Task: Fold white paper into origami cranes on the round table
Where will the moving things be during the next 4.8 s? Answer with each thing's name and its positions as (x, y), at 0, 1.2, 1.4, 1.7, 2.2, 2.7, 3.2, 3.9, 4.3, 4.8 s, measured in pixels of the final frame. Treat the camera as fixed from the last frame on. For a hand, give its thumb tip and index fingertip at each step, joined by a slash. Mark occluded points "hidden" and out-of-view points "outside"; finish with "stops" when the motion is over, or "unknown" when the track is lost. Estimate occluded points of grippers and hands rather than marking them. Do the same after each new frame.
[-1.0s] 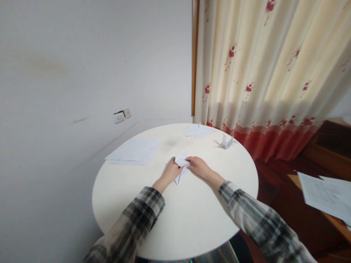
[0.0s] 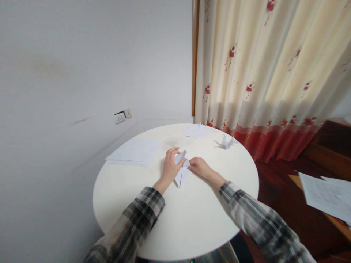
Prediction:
left hand: (184, 158)/(181, 153) (182, 160)/(186, 159) (183, 160)/(186, 159) (187, 163)/(187, 157) (187, 163)/(185, 152) (187, 163)/(185, 154) (186, 162)/(186, 162) (185, 160)/(183, 164) (186, 164)/(183, 152) (187, 166)/(186, 154)

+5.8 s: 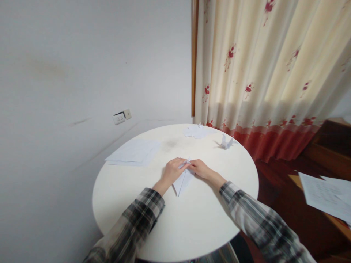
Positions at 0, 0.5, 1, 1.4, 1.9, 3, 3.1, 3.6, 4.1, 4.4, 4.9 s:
partly folded white origami paper: (183, 178) (183, 178) (183, 178) (184, 174) (184, 170) (185, 169) stops
left hand: (189, 165)/(188, 164) (188, 164)/(189, 164) (186, 162)/(188, 165) (187, 163)/(185, 155) (181, 166)/(179, 157) (181, 166)/(177, 166) (181, 165)/(177, 166) (183, 167)/(178, 165) (183, 169)/(184, 167) (185, 169)/(186, 166) (184, 166)/(188, 165)
right hand: (186, 165)/(187, 171) (186, 166)/(186, 171) (185, 166)/(188, 172) (187, 163)/(189, 169) (189, 166)/(190, 166) (190, 164)/(191, 165) stops

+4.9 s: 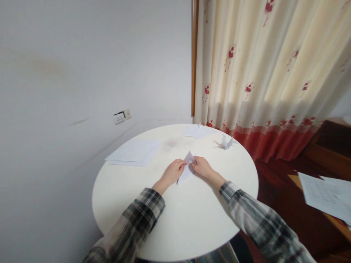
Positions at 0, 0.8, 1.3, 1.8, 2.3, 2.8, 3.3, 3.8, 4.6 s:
left hand: (184, 166)/(188, 165) (185, 172)/(187, 167) (183, 180)/(189, 168) (182, 184)/(189, 168) (185, 177)/(189, 167) (185, 170)/(184, 166) (187, 169)/(179, 172) (186, 166)/(182, 172) (185, 162)/(187, 162)
right hand: (192, 164)/(191, 163) (192, 165)/(194, 163) (194, 164)/(195, 162) (194, 164)/(195, 163) (194, 164)/(195, 163) (188, 168)/(190, 167) (187, 171)/(191, 170) stops

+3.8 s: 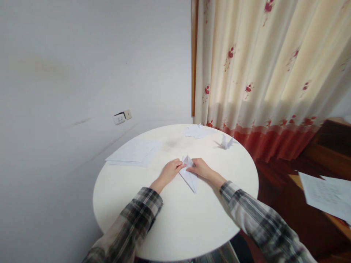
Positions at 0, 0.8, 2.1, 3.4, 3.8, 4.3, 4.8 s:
left hand: (185, 166)/(182, 171) (185, 162)/(187, 161) (185, 161)/(188, 160) (182, 166)/(183, 168) (182, 167)/(182, 169) (185, 169)/(182, 171) (184, 169)/(182, 168)

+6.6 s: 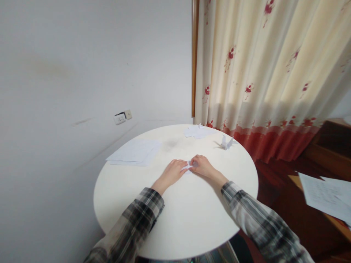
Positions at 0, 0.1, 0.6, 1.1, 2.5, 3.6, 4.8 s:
partly folded white origami paper: (187, 168) (187, 168) (186, 168) (186, 168) (185, 169) (184, 162) (182, 159)
left hand: (188, 170)/(190, 165) (187, 169)/(189, 165) (187, 169)/(190, 169) (188, 172)/(189, 169) (187, 172)/(187, 172) (187, 161)/(187, 163) (178, 158)/(173, 153)
right hand: (190, 169)/(191, 165) (190, 168)/(191, 165) (190, 168)/(188, 165) (190, 169)/(187, 163) (190, 168)/(188, 168) (191, 165)/(186, 157) (181, 165)/(187, 154)

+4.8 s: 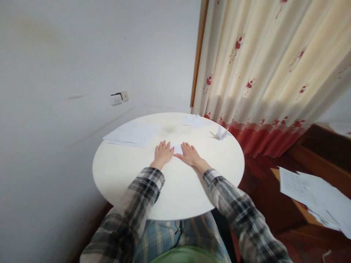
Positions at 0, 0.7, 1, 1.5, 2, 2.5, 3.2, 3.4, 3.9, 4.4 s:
partly folded white origami paper: (177, 149) (177, 150) (177, 150) (178, 152) (178, 153) (181, 163) (182, 174) stops

